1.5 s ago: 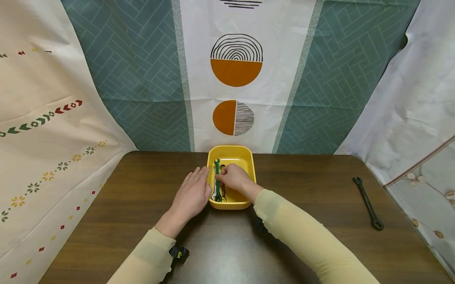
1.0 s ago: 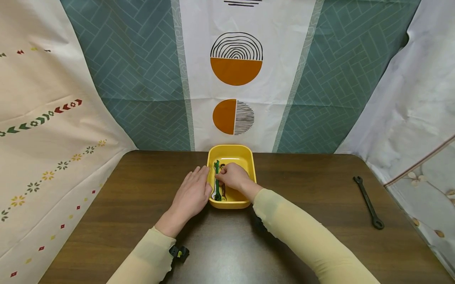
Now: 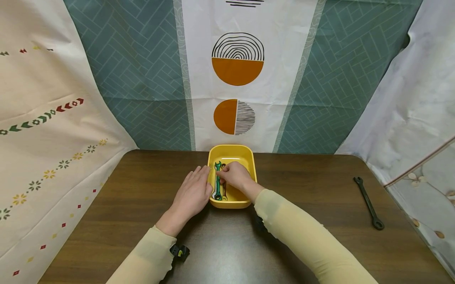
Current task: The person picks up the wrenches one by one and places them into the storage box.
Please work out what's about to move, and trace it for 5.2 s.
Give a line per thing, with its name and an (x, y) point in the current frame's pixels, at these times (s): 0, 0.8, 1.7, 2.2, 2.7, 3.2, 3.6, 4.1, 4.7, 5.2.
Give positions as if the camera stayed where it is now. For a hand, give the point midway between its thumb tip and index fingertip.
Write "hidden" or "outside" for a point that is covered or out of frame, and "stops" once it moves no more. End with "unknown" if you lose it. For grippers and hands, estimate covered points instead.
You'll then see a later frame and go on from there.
right hand: (217, 177) (215, 174) (218, 168) (219, 169) (221, 168) (227, 168) (234, 166) (241, 165) (254, 164) (263, 164)

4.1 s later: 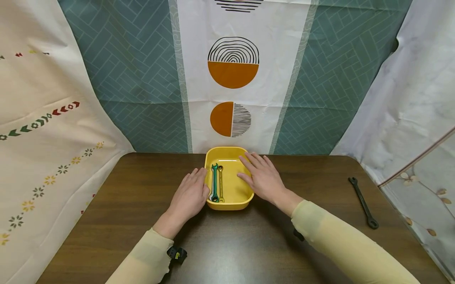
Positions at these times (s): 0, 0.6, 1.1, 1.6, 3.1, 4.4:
right hand: (238, 166) (250, 165) (259, 166) (268, 166) (290, 166) (311, 170)

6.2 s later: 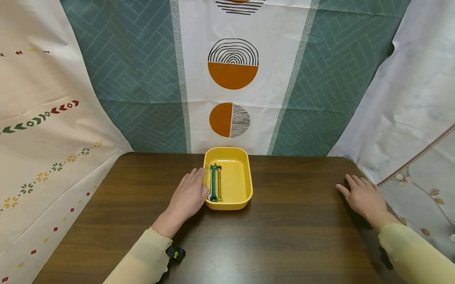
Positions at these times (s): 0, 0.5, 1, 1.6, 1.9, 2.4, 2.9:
right hand: (342, 181) (350, 186) (355, 189) (358, 192) (359, 194) stops

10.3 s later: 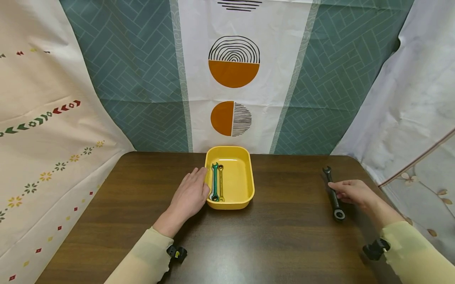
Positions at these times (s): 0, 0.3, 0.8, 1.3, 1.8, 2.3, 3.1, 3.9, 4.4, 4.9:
large black wrench: (333, 193) (327, 192) (318, 192) (309, 191) (300, 191) (292, 190) (282, 187) (273, 183) (269, 179) (265, 176)
right hand: (329, 189) (324, 188) (314, 187) (304, 186) (294, 186) (286, 185) (277, 182) (268, 177) (263, 174) (260, 171)

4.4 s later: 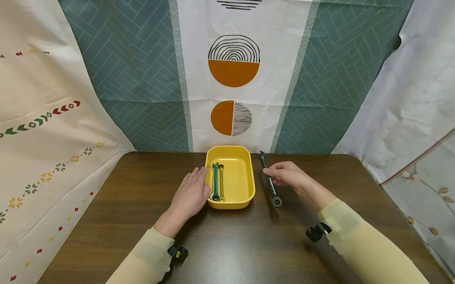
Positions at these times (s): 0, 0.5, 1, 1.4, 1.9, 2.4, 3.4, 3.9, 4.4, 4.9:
large black wrench: (269, 178) (265, 176) (260, 170) (253, 170) (242, 173) (237, 172) (224, 173) (221, 177) (221, 179) (222, 180)
right hand: (263, 173) (260, 171) (254, 166) (248, 165) (238, 167) (233, 166) (220, 169) (217, 173) (218, 176) (219, 178)

